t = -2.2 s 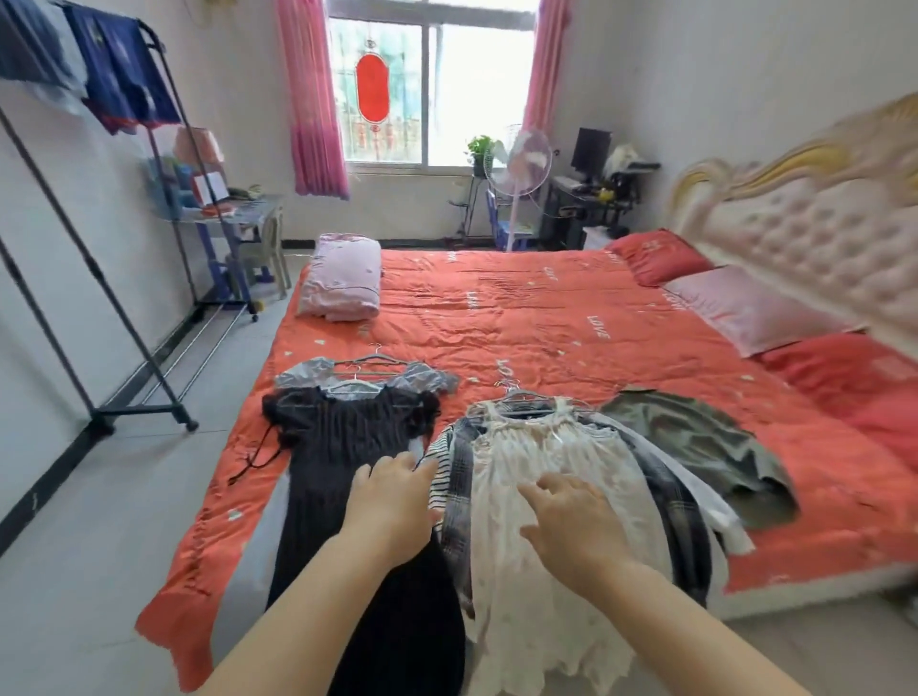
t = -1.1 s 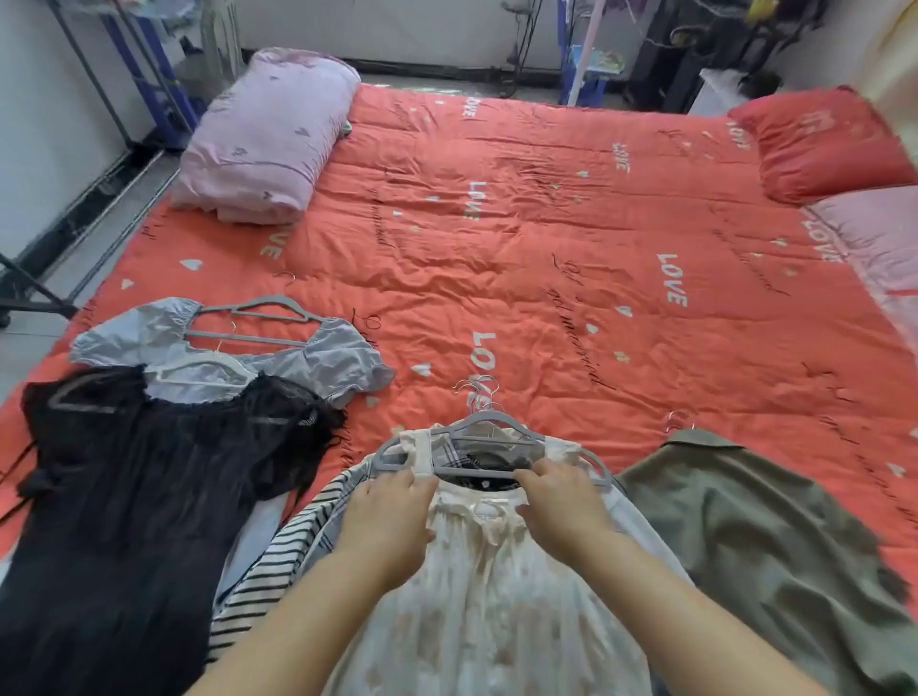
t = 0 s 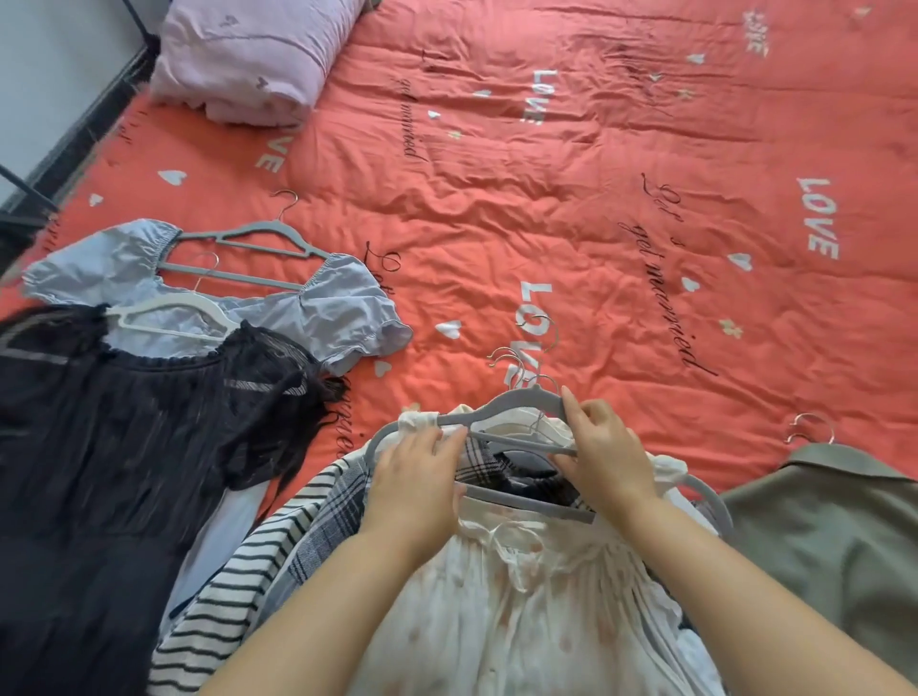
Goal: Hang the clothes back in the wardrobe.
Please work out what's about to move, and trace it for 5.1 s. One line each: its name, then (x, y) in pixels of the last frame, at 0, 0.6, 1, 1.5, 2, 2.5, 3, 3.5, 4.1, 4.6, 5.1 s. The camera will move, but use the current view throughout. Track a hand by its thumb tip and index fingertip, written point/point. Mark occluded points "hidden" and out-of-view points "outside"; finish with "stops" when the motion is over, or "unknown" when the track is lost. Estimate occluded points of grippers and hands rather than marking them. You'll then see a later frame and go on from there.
cream sleeveless dress on hanger: (516, 617) (414, 662) outside hidden hidden hidden hidden hidden hidden hidden hidden
left hand: (467, 463)/(467, 402) outside unknown

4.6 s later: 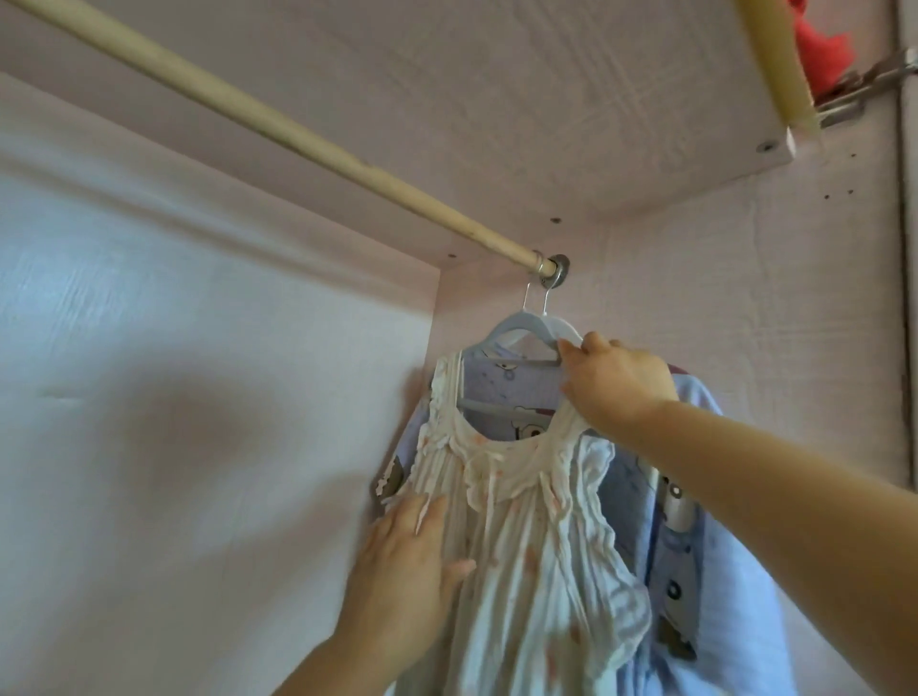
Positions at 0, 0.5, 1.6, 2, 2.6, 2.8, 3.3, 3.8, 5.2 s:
cream sleeveless dress on hanger: (516, 574) (435, 641) stops
left hand: (478, 540)/(452, 466) outside unknown
right hand: (568, 374)/(564, 339) outside unknown

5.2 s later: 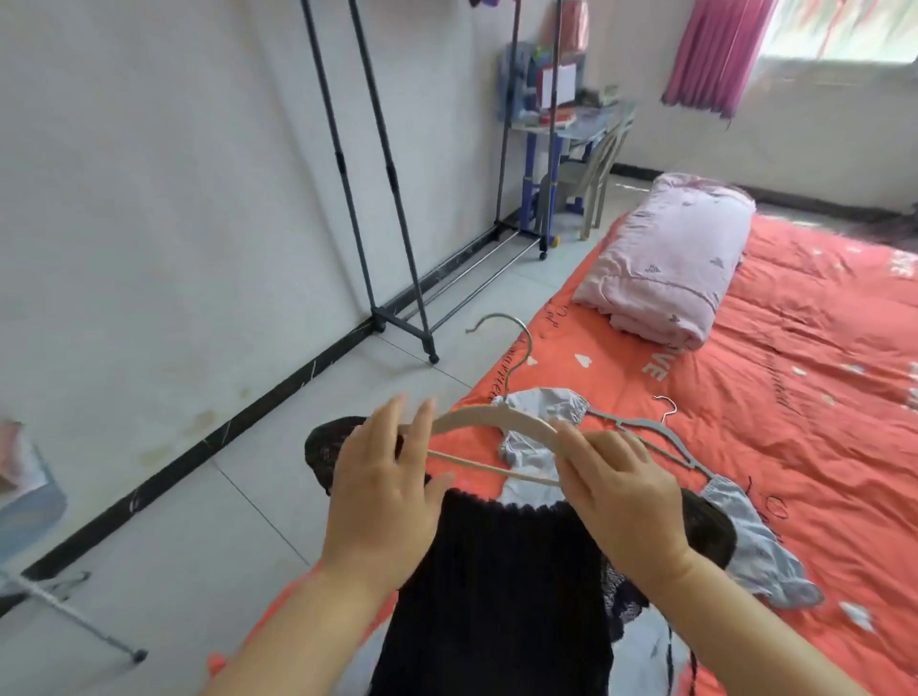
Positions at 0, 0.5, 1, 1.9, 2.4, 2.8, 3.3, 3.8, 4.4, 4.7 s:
black dress on hanger: (502, 603) outside hidden hidden hidden hidden hidden hidden hidden hidden

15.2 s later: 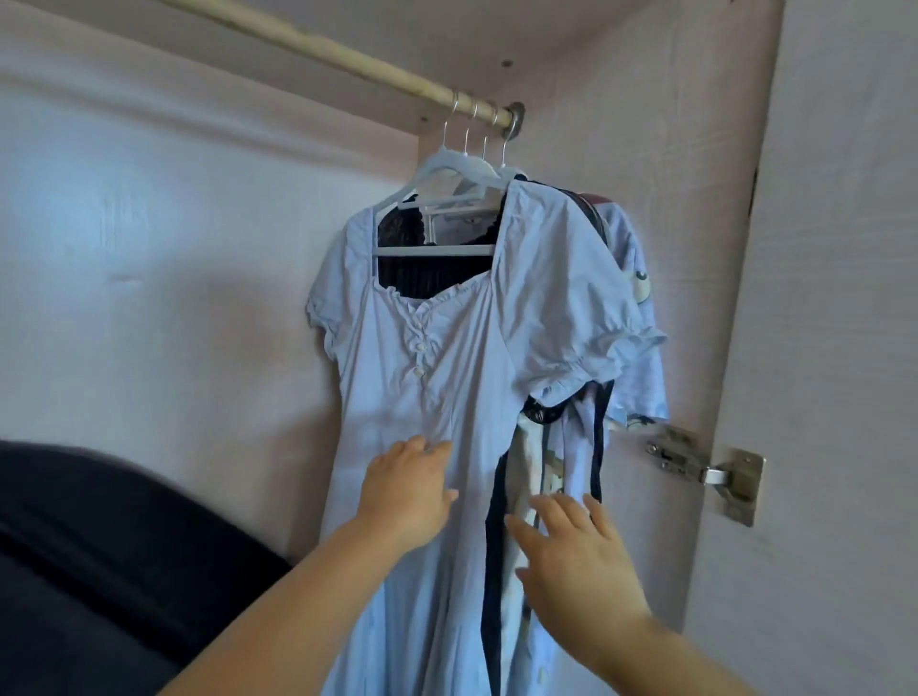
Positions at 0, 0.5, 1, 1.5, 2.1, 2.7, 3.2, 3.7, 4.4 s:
left hand: (456, 478)/(449, 428) outside unknown
right hand: (526, 630)/(520, 561) outside unknown

